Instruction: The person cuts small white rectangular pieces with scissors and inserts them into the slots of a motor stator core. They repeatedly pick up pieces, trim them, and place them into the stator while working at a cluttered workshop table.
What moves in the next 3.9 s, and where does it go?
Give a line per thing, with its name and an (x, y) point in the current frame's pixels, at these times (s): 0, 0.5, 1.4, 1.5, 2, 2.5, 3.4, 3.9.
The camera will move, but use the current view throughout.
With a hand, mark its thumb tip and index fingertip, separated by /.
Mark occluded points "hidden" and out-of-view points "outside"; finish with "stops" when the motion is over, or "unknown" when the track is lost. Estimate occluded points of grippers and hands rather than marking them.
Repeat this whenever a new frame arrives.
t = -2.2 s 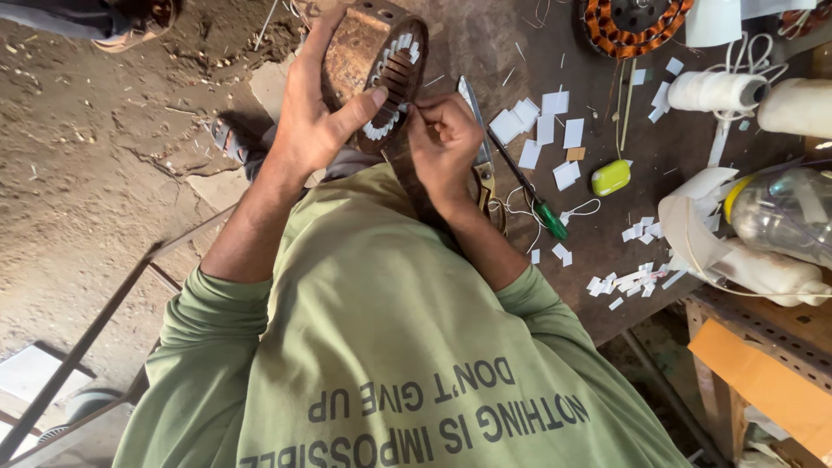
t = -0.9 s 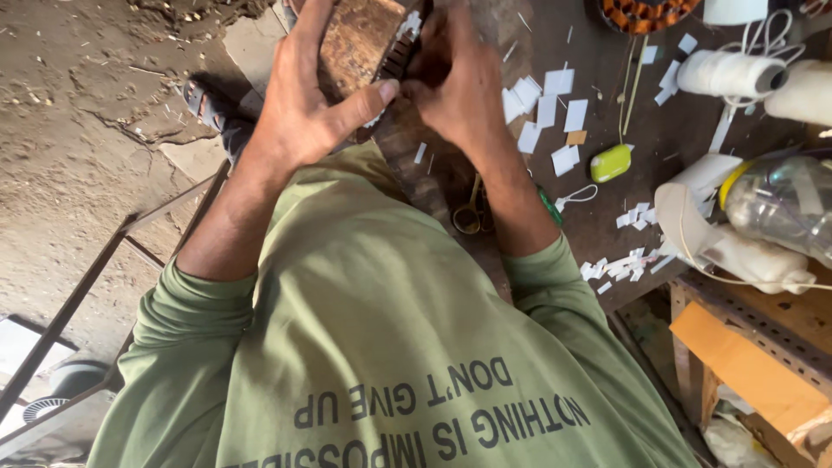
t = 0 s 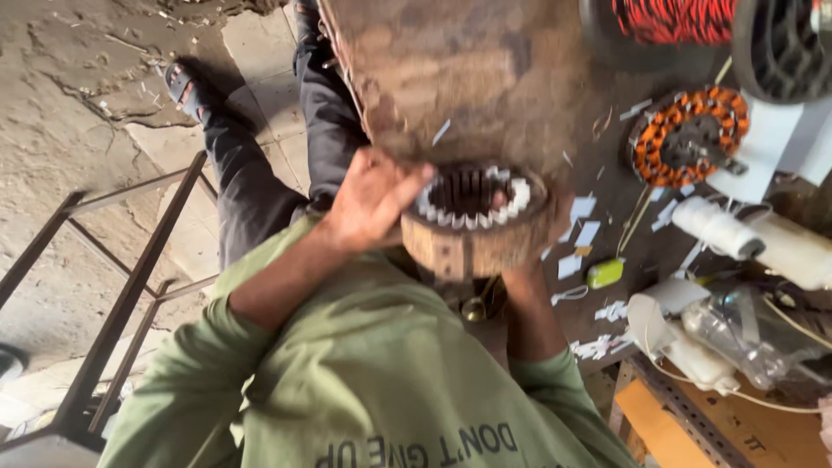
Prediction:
rusty motor stator core: (473, 218) (476, 208) (478, 240) (478, 241) (535, 309) stops
brass-handled scissors: (478, 296) (478, 296) (478, 296) (478, 296) (478, 296) (478, 296) (509, 335) (520, 356)
small white insulation piece: hidden hidden hidden hidden (569, 240) (536, 353) (563, 333) (550, 335)
left hand: (427, 218)/(428, 164) (424, 183)/(436, 173) (425, 212)/(392, 140) (422, 216)/(388, 144) (415, 268)/(400, 203) (538, 359)/(566, 329) (559, 325)/(578, 319) (564, 351)/(577, 331)
right hand: (500, 192)/(533, 174) (495, 204)/(528, 203) (535, 236)/(556, 231) (531, 236)/(553, 230) (568, 244)/(585, 239) (568, 351)/(569, 328) (557, 408)/(493, 370) (563, 413)/(497, 379)

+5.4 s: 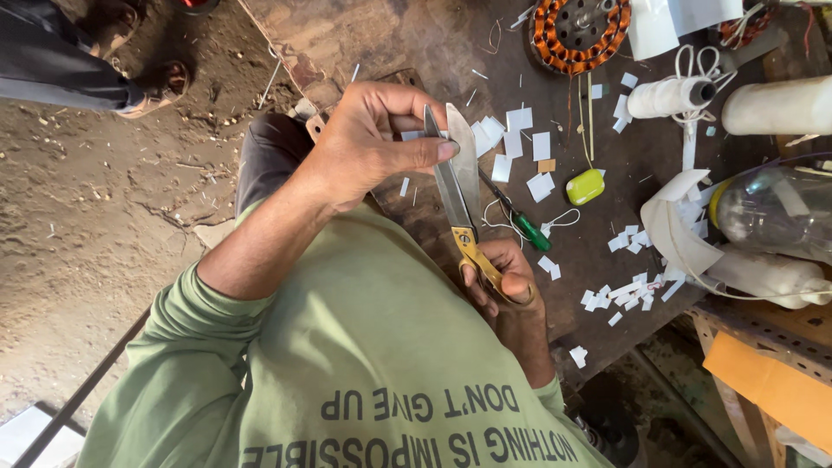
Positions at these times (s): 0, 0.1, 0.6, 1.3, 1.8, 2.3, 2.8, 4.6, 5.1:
rusty motor stator core: (377, 82) (377, 82) (377, 82) (377, 82) (377, 82) (361, 94) (344, 83) hidden hidden
brass-handled scissors: (462, 221) (462, 222) (459, 227) (473, 208) (467, 213) stops
small white insulation piece: (416, 135) (414, 137) (417, 145) (409, 191) (442, 214) (390, 143) (368, 113) hidden hidden
left hand: (448, 151)/(447, 135) (446, 150)/(447, 133) (450, 162)/(455, 141) (420, 211)/(438, 214) (432, 226)/(463, 165) (369, 89)/(351, 47) (347, 71)/(335, 29) unknown
right hand: (524, 284)/(469, 279) (528, 282)/(469, 278) (484, 295)/(466, 289) (472, 263)/(485, 245) (451, 206)/(451, 188) (391, 160)/(399, 139) (373, 123)/(380, 125) (378, 121)/(380, 110) (373, 99)/(399, 70)

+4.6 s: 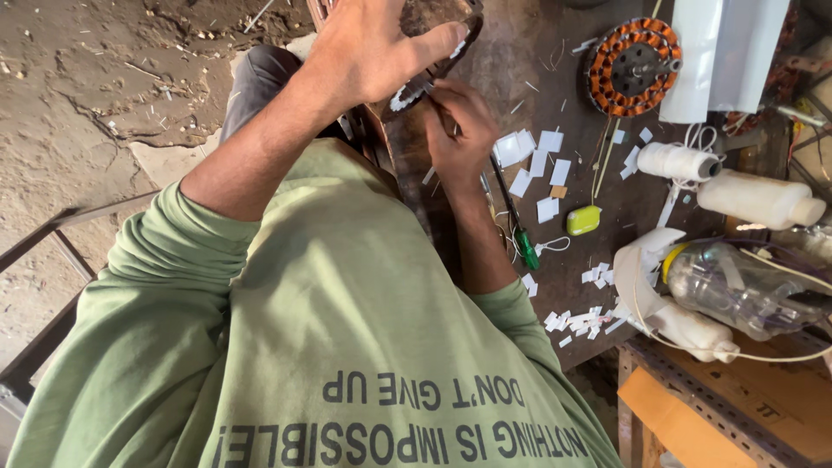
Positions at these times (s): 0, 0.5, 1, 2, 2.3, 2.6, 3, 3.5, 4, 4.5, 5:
rusty motor stator core: hidden hidden (445, 49) (564, 97) stops
brass-handled scissors: (487, 195) (487, 195) (487, 195) (487, 195) (492, 198) (480, 199) (484, 223) (491, 223) (479, 224) stops
small white insulation piece: hidden hidden hidden (516, 217) (505, 190) (508, 161) (520, 98) (516, 137) (493, 135) (491, 138) (462, 110)
right hand: (428, 101)/(436, 91) (429, 77)/(470, 57) (458, 84)/(485, 71) (521, 219)/(527, 224) (506, 226)/(523, 208) (485, 249)/(495, 233) (493, 263)/(488, 267) (553, 303)/(479, 286) (532, 303)/(471, 285) (492, 298)/(469, 288) (459, 254)/(468, 261)

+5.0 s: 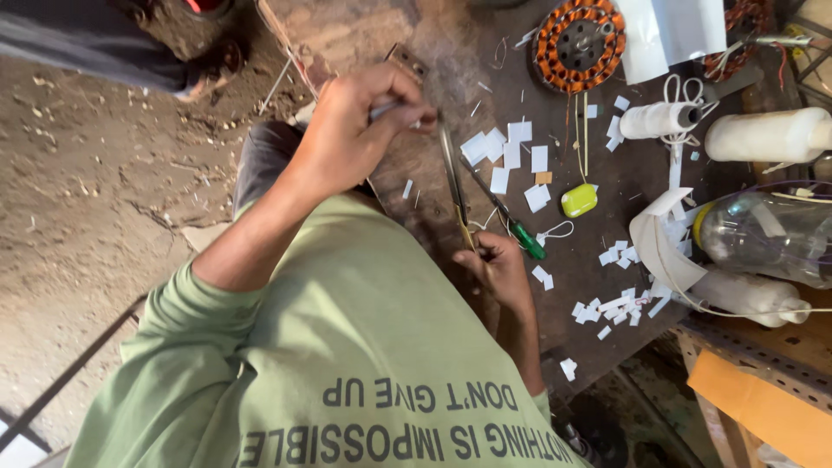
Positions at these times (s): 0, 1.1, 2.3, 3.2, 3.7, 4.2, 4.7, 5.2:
rusty motor stator core: (403, 65) (375, 90) (346, 84) (340, 74) (390, 98) (388, 103) (407, 73) (407, 73)
brass-handled scissors: (463, 218) (463, 201) (463, 201) (463, 201) (463, 201) (463, 201) (463, 201) (461, 189)
small white insulation piece: (385, 110) (391, 140) hidden hidden hidden hidden hidden hidden
small white insulation piece: hidden hidden hidden hidden hidden (489, 133) (455, 172) (426, 123)
left hand: (416, 110)/(420, 109) (364, 107)/(349, 51) (356, 99)/(334, 36) (359, 103)/(332, 35) (386, 156)/(374, 72) (381, 154)/(351, 71) (470, 178)/(472, 159) (433, 118)/(440, 109)
right hand: (451, 251)/(464, 258) (389, 155)/(397, 140) (384, 126)/(389, 127) (387, 114)/(404, 73) (486, 150)/(494, 138) (494, 130)/(500, 120) (481, 190)/(475, 178) (474, 244)/(481, 228)

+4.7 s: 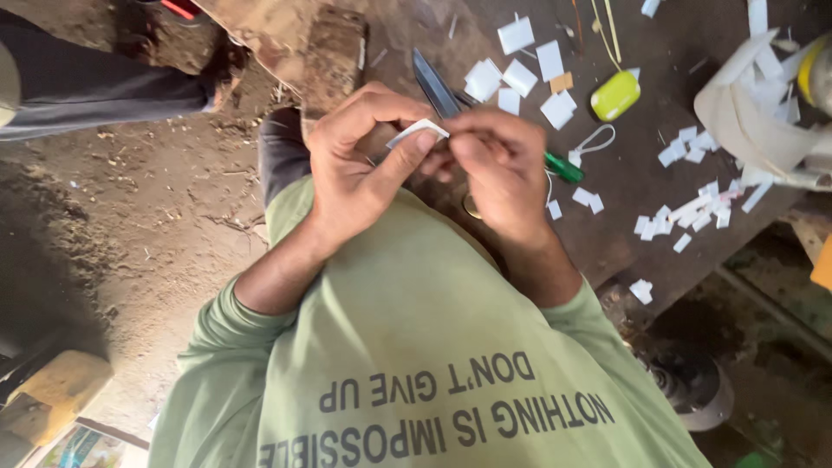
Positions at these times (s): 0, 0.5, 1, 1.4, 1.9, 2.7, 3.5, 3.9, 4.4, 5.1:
brass-handled scissors: (442, 101) (462, 135) (468, 192) (443, 183) (437, 176) (444, 176) (470, 186) (454, 173) stops
small white insulation piece: (419, 133) (367, 88) (357, 54) (353, 93) (350, 96) (349, 98) (343, 72) (358, 72) (360, 99) (357, 102)
left hand: (427, 140)/(423, 116) (372, 80)/(377, 66) (343, 27)/(364, 22) (377, 106)/(377, 66) (386, 106)/(378, 84) (386, 110)/(383, 89) (343, 48)/(352, 22) (348, 51)/(348, 44) (379, 117)/(373, 94) (382, 118)/(376, 98)
right hand: (463, 141)/(453, 128) (493, 193)/(495, 173) (539, 228)/(486, 235) (531, 231)/(474, 236) (513, 231)/(469, 234) (480, 243)/(473, 235) (536, 232)/(486, 236) (526, 227)/(473, 235) (513, 236)/(472, 238) (511, 237)/(473, 237)

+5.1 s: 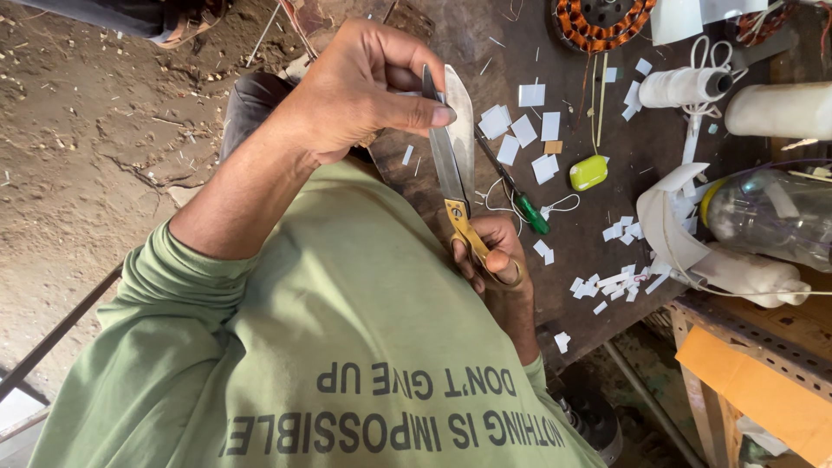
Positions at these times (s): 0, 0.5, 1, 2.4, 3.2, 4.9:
brass-handled scissors: (456, 192) (455, 192) (453, 195) (465, 146) stops
small white insulation piece: (426, 95) (426, 95) (422, 100) (436, 176) (427, 182) hidden
left hand: (445, 118)/(445, 98) (443, 117)/(443, 95) (441, 122)/(443, 98) (435, 197)/(424, 150) (417, 194)/(417, 182) unknown
right hand: (505, 263)/(458, 256) (505, 260)/(458, 254) (461, 269)/(461, 261) (453, 177)/(457, 167) (423, 200)/(436, 193) (393, 64)/(398, 68)

